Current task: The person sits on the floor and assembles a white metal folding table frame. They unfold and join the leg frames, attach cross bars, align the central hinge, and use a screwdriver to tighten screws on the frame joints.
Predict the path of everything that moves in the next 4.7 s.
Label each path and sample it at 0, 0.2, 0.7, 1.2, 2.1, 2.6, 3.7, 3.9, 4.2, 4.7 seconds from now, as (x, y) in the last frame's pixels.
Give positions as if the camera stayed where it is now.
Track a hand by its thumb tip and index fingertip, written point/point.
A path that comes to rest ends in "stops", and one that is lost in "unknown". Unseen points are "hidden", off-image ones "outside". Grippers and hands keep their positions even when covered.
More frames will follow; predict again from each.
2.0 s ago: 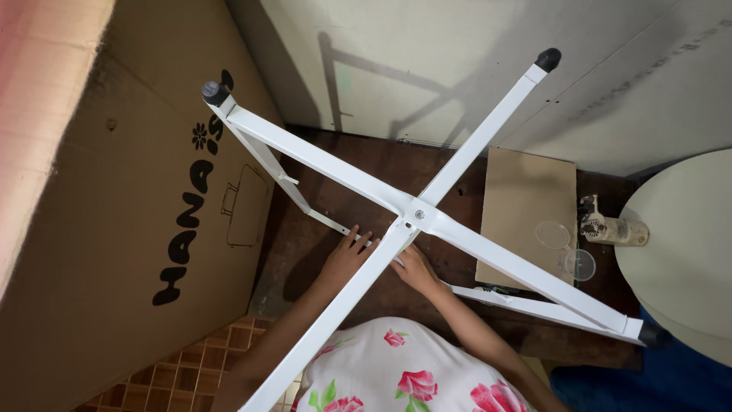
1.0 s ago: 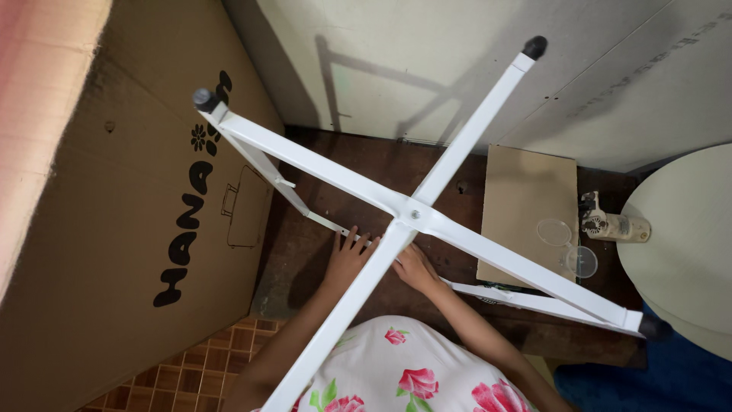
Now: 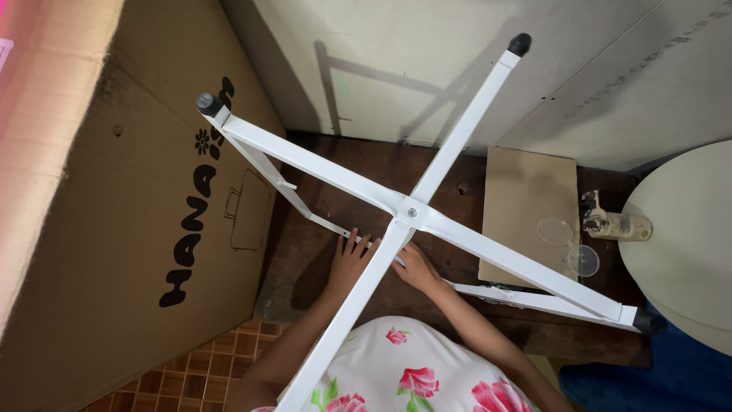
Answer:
white metal table frame: (411, 214) (408, 214) (406, 211) (406, 218) (414, 272) (426, 290) (421, 282) (418, 282) (423, 284) (424, 283)
left hand: (375, 266)/(376, 239) (376, 266)/(376, 239) (364, 241)/(364, 224) (431, 290)/(406, 183) (417, 304)/(400, 247) (417, 320)/(406, 270) (416, 310)/(408, 254) (411, 305)/(410, 253) (413, 304)/(417, 251) (412, 297)/(417, 249)
right hand: (391, 261)/(386, 248) (390, 261)/(385, 247) (392, 281)/(387, 272) (410, 271)/(438, 209) (423, 301)/(436, 239) (440, 320)/(451, 263) (440, 300)/(443, 247) (438, 300)/(443, 243) (441, 300)/(446, 244) (442, 301)/(450, 247)

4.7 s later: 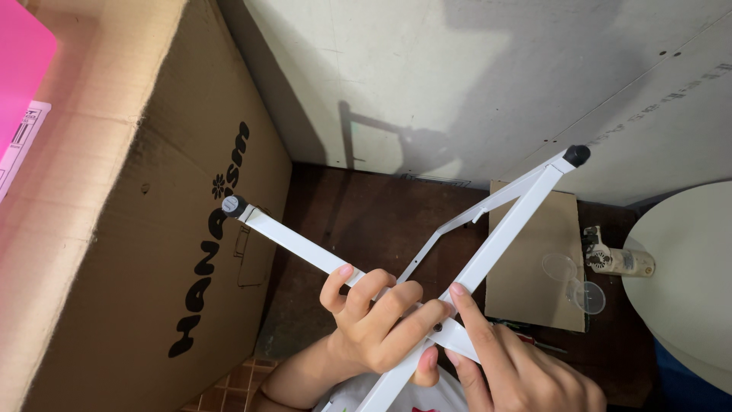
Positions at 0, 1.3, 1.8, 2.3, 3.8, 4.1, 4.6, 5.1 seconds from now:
white metal table frame: (441, 328) (436, 312) (429, 312) (437, 323) (451, 315) (449, 315) (458, 335) (447, 316)
left hand: (434, 350)/(437, 298) (432, 336)/(419, 300) (437, 332)/(418, 311) (459, 351)/(423, 319) (459, 341)/(442, 312) (459, 337)/(440, 311) (466, 356)/(448, 329) (456, 347)/(436, 309)
right hand: (459, 346)/(467, 291) (457, 335)/(457, 276) outside (599, 314)/(598, 305) (402, 301)/(397, 281) (404, 303)/(398, 282) (397, 303)/(394, 283) (400, 301)/(402, 279)

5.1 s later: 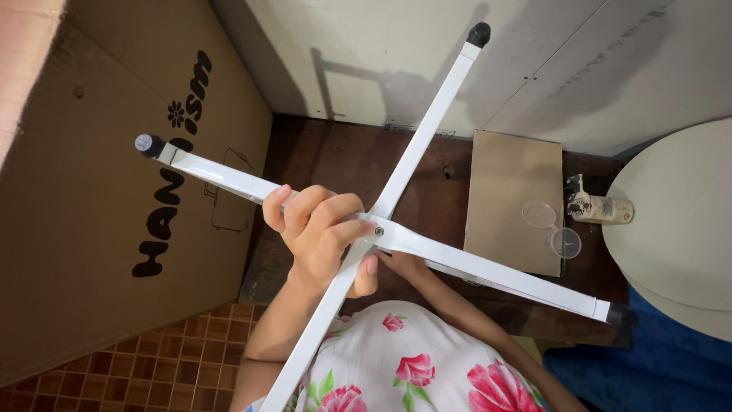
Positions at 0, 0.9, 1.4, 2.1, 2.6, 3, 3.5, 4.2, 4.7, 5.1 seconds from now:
white metal table frame: (380, 231) (376, 244) (371, 239) (377, 242) (376, 241) (378, 232) (385, 232) (381, 230) (390, 230) (406, 235)
left hand: (378, 252)/(364, 220) (373, 275)/(348, 237) (366, 274)/(346, 235) (368, 291)/(346, 237) (376, 283)/(358, 232) (380, 262)/(354, 224) (389, 259)/(353, 227) (382, 255)/(349, 219) (395, 259)/(359, 227) (414, 260)/(378, 231)
right hand: (371, 247)/(373, 225) (370, 259)/(363, 240) (414, 291)/(384, 238) (433, 290)/(404, 246) (420, 290)/(402, 242) (410, 275)/(405, 249) (501, 284)/(501, 276) (553, 233)/(552, 232) (557, 233)/(565, 234) outside

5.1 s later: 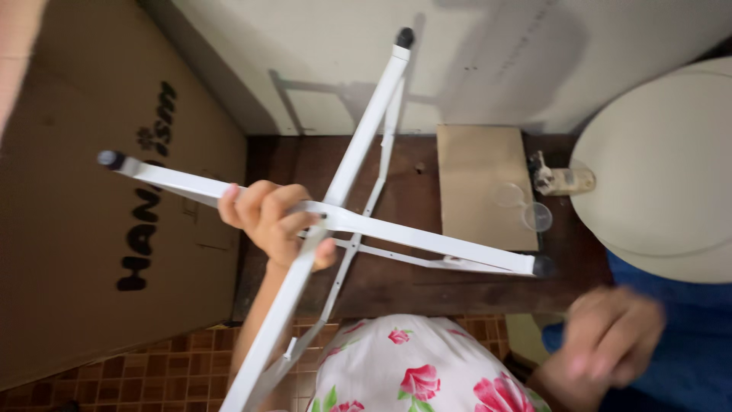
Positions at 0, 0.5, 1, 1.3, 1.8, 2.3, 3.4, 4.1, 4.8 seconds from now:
white metal table frame: (327, 216) (320, 219) (313, 207) (316, 202) (323, 194) (321, 182) (311, 186) (326, 183) (334, 189)
left hand: (333, 235)/(305, 218) (329, 242)/(305, 215) (321, 233)/(298, 206) (326, 227)/(300, 199) (315, 196)/(303, 186) (310, 173)/(302, 177) (308, 188)/(288, 184) (318, 164)/(302, 180) (317, 173)/(309, 181)
right hand: (615, 369)/(599, 362) (337, 229)/(333, 222) (336, 212)/(336, 202) (347, 203)/(350, 183) (391, 191)/(348, 169) (391, 216)/(356, 192) (527, 215)/(526, 216) (528, 219)/(525, 220) (445, 162)/(445, 157)

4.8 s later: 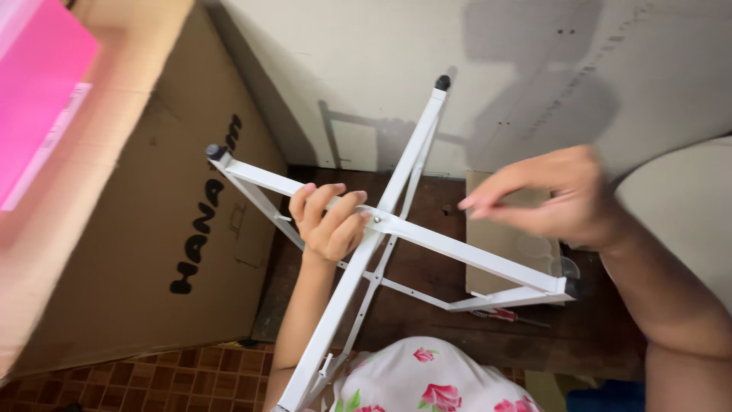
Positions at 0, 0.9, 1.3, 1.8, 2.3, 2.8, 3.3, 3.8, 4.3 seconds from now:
white metal table frame: (380, 221) (372, 218) (375, 217) (375, 218) (374, 214) (373, 212) (370, 206) stops
small metal nut: (464, 209) (365, 215) stops
left hand: (366, 205)/(358, 212) (365, 212)/(350, 206) (365, 211)/(349, 208) (367, 213)/(351, 208) (363, 205)/(351, 202) (366, 202)/(357, 194) (365, 189)/(353, 191) stops
right hand: (488, 208)/(489, 204) (374, 224)/(371, 220) (387, 238)/(366, 199) (404, 239)/(381, 201) (433, 213)/(413, 171) (506, 264)/(503, 239) (421, 194)/(386, 183) (410, 201)/(372, 197) (411, 195)/(384, 188)

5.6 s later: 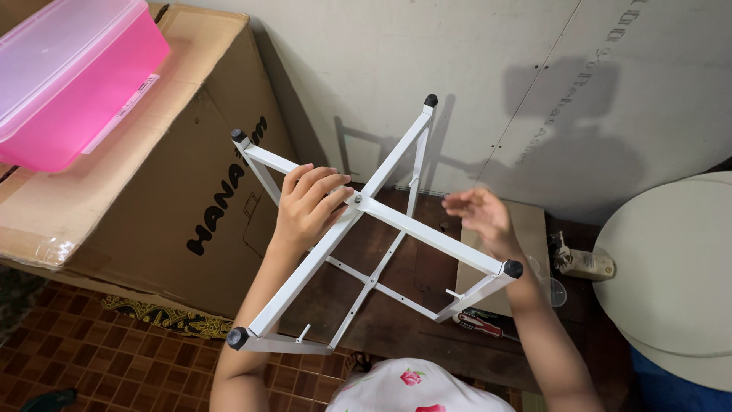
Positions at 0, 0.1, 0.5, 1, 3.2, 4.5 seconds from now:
white metal table frame: (359, 200) (361, 200) (367, 199) (380, 176) (482, 264) (391, 193)
left hand: (351, 201)/(350, 188) (356, 206)/(349, 188) (370, 211)/(361, 189) (386, 188)/(375, 165) (367, 272)/(367, 273) (357, 274)/(377, 268)
right hand: (465, 219)/(461, 199) (474, 235)/(471, 213) (487, 288)/(485, 272) (479, 338)/(471, 332) (580, 177)/(568, 137) (489, 184)/(480, 151)

